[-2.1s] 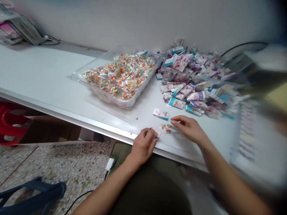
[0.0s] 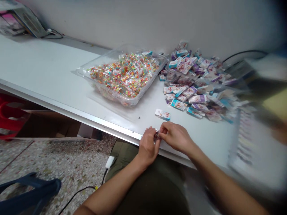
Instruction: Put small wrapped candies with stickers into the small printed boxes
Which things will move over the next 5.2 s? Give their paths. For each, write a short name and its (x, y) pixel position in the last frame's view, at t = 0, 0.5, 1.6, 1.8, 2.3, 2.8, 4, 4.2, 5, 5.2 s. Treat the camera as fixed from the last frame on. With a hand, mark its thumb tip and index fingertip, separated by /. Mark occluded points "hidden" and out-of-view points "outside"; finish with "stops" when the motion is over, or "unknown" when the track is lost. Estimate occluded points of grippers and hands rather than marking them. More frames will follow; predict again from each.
small purple printed box: (157, 137) (153, 136) (152, 134) (150, 135) (153, 133) (153, 133) (151, 134) (154, 133) (153, 131) (153, 131)
left hand: (158, 138)/(157, 129) (155, 138)/(153, 131) (152, 141)/(151, 133) (151, 136)/(149, 135) (157, 140)/(153, 129) (155, 137)/(149, 123) (153, 133)/(152, 132) (153, 132)/(152, 132) (153, 129)/(154, 129) (154, 129)/(154, 129)
right hand: (162, 133)/(162, 133) (159, 132)/(158, 131) (155, 135)/(156, 137) (153, 136)/(153, 138) (157, 135)/(157, 127) (157, 134)/(156, 133) (155, 134)/(154, 132) (158, 135)/(155, 135) (158, 133)/(153, 130) (158, 133)/(152, 129)

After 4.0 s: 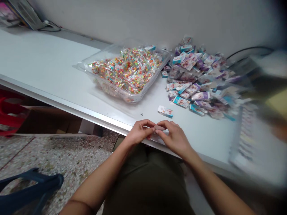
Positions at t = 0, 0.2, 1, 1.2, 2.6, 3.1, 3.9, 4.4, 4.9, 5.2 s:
small purple printed box: (156, 130) (158, 130) (156, 128) (156, 128) (171, 39) (163, 54) stops
small teal and white printed box: (165, 111) (165, 111) (165, 111) (165, 111) (165, 112) (152, 117) (152, 119) stops
colorful sticker sheet: hidden hidden hidden hidden hidden hidden (198, 153) (171, 147) (169, 151) (169, 152)
left hand: (157, 130)/(156, 129) (157, 129)/(156, 128) (157, 125)/(158, 125) (158, 125)/(158, 125) (155, 124)/(151, 122) (158, 120)/(152, 112) (204, 141)/(198, 137) (179, 137)/(174, 143) (176, 140)/(173, 139) (178, 142)/(173, 145)
right hand: (158, 131)/(158, 128) (162, 131)/(159, 131) (162, 130)/(156, 126) (162, 130)/(156, 126) (170, 113)/(169, 107) unknown

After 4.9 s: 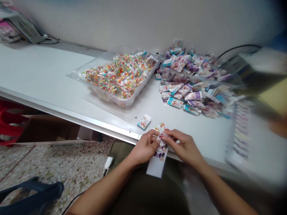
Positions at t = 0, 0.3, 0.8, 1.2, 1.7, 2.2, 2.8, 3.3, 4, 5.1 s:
small teal and white printed box: (144, 122) (144, 122) (144, 122) (144, 122) (144, 122) (144, 122) (148, 121) (154, 129) (149, 130) (154, 131)
colorful sticker sheet: (159, 153) (160, 154) (162, 153) (160, 149) (162, 146) (160, 140) (167, 126) (161, 128) (151, 129) hidden
small wrapped candy: (166, 130) (166, 130) (166, 130) (166, 130) (166, 130) (166, 130) hidden hidden (166, 130) (156, 126)
left hand: (165, 142)/(164, 141) (167, 143)/(164, 146) (165, 145)/(158, 151) (161, 145)/(160, 143) (162, 141)/(161, 146) (162, 139)/(159, 140) (148, 126)/(146, 118) (154, 135)/(157, 123) (148, 133)/(150, 122) (154, 135)/(153, 122)
right hand: (165, 137)/(162, 135) (166, 135)/(164, 137) (167, 136)/(167, 140) (161, 141)/(161, 140) (161, 143)/(161, 147) (162, 140)/(159, 142) (172, 126)/(172, 127) (166, 128)/(167, 130) (169, 128)/(170, 125) (159, 127)/(158, 130)

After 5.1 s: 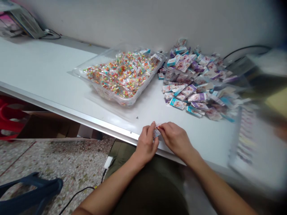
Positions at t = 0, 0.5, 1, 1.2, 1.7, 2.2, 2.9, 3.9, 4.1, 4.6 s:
small teal and white printed box: (156, 133) (155, 133) (151, 136) (151, 138) (153, 134) (152, 133) (152, 132) (151, 130) (152, 132) (154, 134)
left hand: (155, 137)/(156, 123) (155, 138)/(155, 127) (152, 134)/(149, 132) (152, 135)/(152, 134) (151, 132)/(150, 131) (152, 131)/(152, 130) (151, 131)/(151, 129) (152, 133)/(151, 129) stops
right hand: (161, 129)/(160, 132) (159, 131)/(159, 127) (154, 137)/(150, 138) (153, 136)/(150, 135) (157, 135)/(155, 132) (154, 133)/(152, 130) (156, 132)/(152, 130) (158, 136)/(152, 134) (158, 139)/(151, 131) (156, 136)/(154, 132)

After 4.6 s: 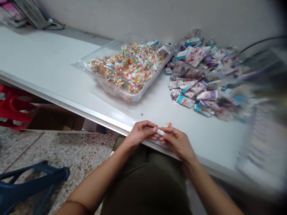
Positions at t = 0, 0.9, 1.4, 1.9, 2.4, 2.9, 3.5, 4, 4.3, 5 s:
small teal and white printed box: (160, 132) (157, 130) (156, 131) (175, 17) (158, 44) stops
small teal and white printed box: (185, 102) (185, 102) (185, 102) (184, 101) (160, 121) (151, 118) (150, 122) stops
colorful sticker sheet: hidden hidden hidden (266, 137) (266, 137) (233, 144) (183, 155) (169, 151) (171, 150) (175, 143)
left hand: (159, 130)/(156, 128) (157, 134)/(158, 128) (157, 135)/(156, 125) (157, 128)/(154, 124) (166, 124)/(159, 114) (155, 120)/(150, 113) (186, 144)/(177, 152) (172, 144)/(172, 137) (170, 148)/(166, 149) (167, 139)/(163, 146)
right hand: (162, 134)/(160, 130) (162, 140)/(158, 131) (162, 137)/(152, 129) (190, 103)/(191, 95) (196, 135)/(190, 126) unknown

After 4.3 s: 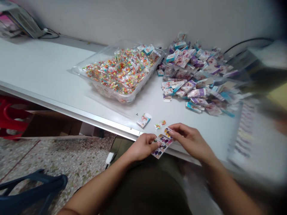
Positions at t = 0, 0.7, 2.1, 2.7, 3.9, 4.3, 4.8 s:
small teal and white printed box: (144, 121) (144, 121) (149, 121) (154, 131) (155, 130) (155, 130) (151, 132)
colorful sticker sheet: (162, 143) (165, 137) (170, 121) hidden hidden hidden hidden
small wrapped candy: (164, 122) (164, 122) hidden hidden (157, 126) hidden hidden
left hand: (163, 143)/(160, 145) (160, 135)/(158, 143) (147, 126)/(151, 119) (156, 137)/(161, 130) (154, 133)/(156, 123) (154, 134)/(154, 125) (151, 131)/(149, 129)
right hand: (168, 134)/(166, 133) (170, 137)/(167, 137) (171, 124)/(169, 126) (162, 130)/(165, 128) (161, 128)/(159, 129) (156, 127)/(158, 127) (152, 132)/(151, 133)

